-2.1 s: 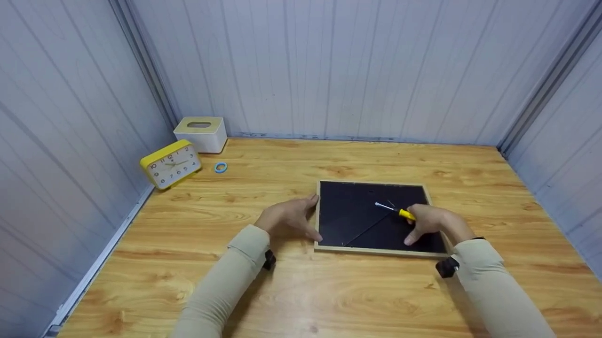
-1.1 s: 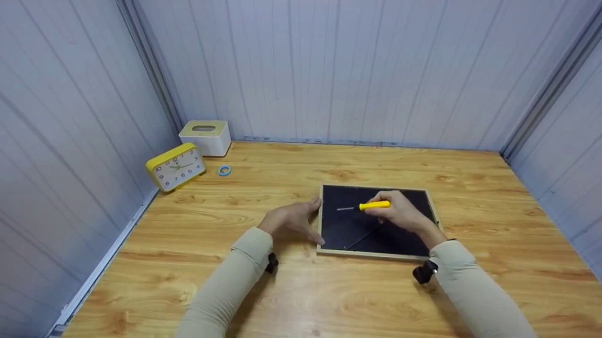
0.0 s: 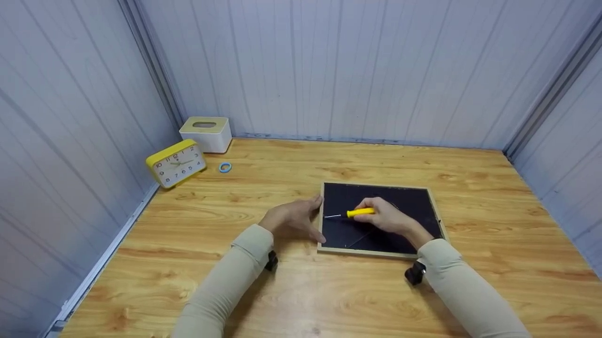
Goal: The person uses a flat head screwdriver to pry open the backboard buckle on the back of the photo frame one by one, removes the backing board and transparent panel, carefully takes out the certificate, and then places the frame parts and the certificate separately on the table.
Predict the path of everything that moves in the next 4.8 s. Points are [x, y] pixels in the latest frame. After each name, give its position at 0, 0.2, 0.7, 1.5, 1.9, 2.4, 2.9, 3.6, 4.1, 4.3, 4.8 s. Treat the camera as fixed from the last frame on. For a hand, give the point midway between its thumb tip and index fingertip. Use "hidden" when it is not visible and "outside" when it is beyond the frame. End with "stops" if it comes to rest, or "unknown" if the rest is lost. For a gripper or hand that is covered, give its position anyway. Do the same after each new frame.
yellow-handled screwdriver: [350, 214] [350, 213] [351, 214] [352, 214] [350, 214] [339, 205] [338, 205] [337, 205] [364, 203] [391, 199] [460, 205]
right hand: [351, 215] [348, 212] [349, 213] [350, 213] [348, 212] [333, 205] [318, 199] [334, 208] [363, 205] [388, 201] [456, 208]

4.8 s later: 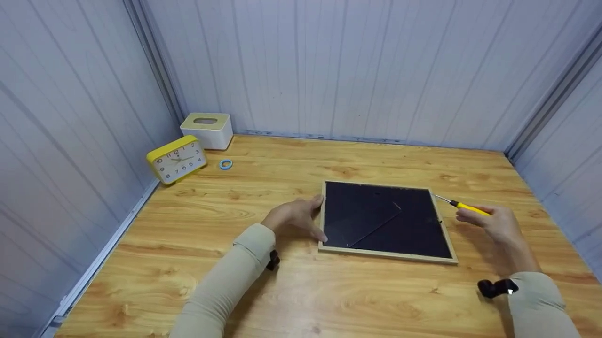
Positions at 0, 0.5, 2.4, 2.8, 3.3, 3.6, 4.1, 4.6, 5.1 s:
yellow-handled screwdriver: [462, 206] [476, 219] stops
wooden photo frame: [384, 219] [384, 219] [384, 219] [384, 219] [377, 226] stops
black backing board with stand: [384, 218] [384, 218] [384, 218] [384, 218] [377, 226] stops
left hand: [322, 214] [322, 214] [322, 214] [323, 217] [317, 227] stops
right hand: [457, 208] [471, 220] [460, 203] [424, 219] [420, 231] [418, 236] [379, 220] [375, 222] [381, 220]

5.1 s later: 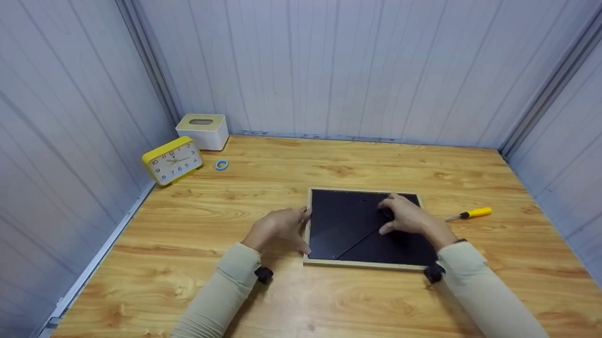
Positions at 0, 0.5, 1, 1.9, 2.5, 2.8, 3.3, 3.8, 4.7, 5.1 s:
wooden photo frame: [370, 227] [370, 227] [367, 228] [367, 241] [374, 247] stops
black backing board with stand: [370, 226] [370, 226] [367, 227] [367, 240] [374, 246] stops
left hand: [309, 228] [310, 225] [308, 232] [310, 211] [326, 245] [328, 251] [331, 256] [331, 243] [330, 234] [330, 234]
right hand: [375, 218] [411, 235] [407, 226] [397, 244] [395, 223] [392, 220] [390, 216] [384, 217] [370, 233] [371, 234]

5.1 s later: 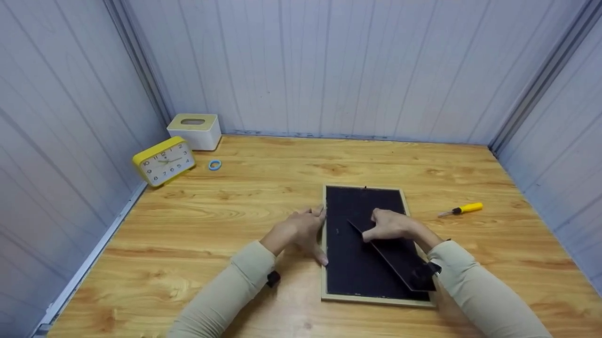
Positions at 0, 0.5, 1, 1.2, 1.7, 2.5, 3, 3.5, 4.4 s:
black backing board with stand: [372, 239] [371, 242] [370, 241] [371, 241] [371, 241] [371, 241] [371, 240] [373, 239] [383, 229]
left hand: [325, 232] [321, 215] [323, 202] stops
right hand: [366, 231] [365, 231] [364, 233] [364, 233] [364, 233] [363, 232] [365, 232] [368, 230] [383, 219]

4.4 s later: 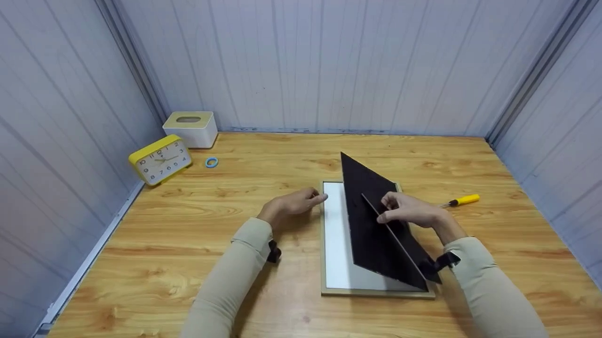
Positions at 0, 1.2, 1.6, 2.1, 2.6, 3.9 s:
black backing board with stand: [380, 223] [385, 218] [378, 221] [372, 224] [367, 226] [361, 201]
left hand: [320, 195] [321, 203] [329, 197] [340, 203] [330, 206] [322, 194]
right hand: [380, 213] [383, 207] [376, 211] [369, 215] [378, 218] [402, 226]

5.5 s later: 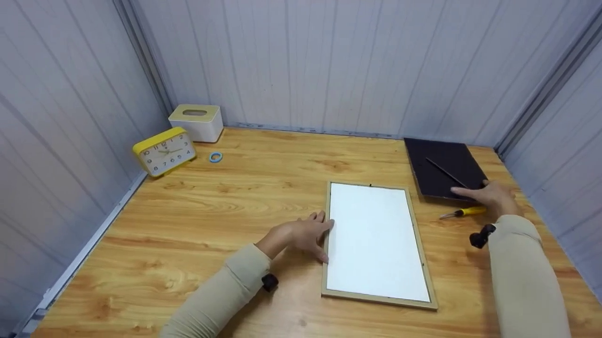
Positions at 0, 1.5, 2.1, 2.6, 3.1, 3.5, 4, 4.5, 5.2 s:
wooden photo frame: [374, 240] [374, 240] [374, 240] [365, 242] stops
white certificate sheet: [374, 239] [374, 239] [374, 239] [365, 241] stops
left hand: [331, 238] [330, 237] [328, 237] [322, 239] stops
right hand: [471, 185] [472, 198] [452, 185] [398, 247] [391, 255] [391, 253] [389, 242] [391, 226] [393, 224]

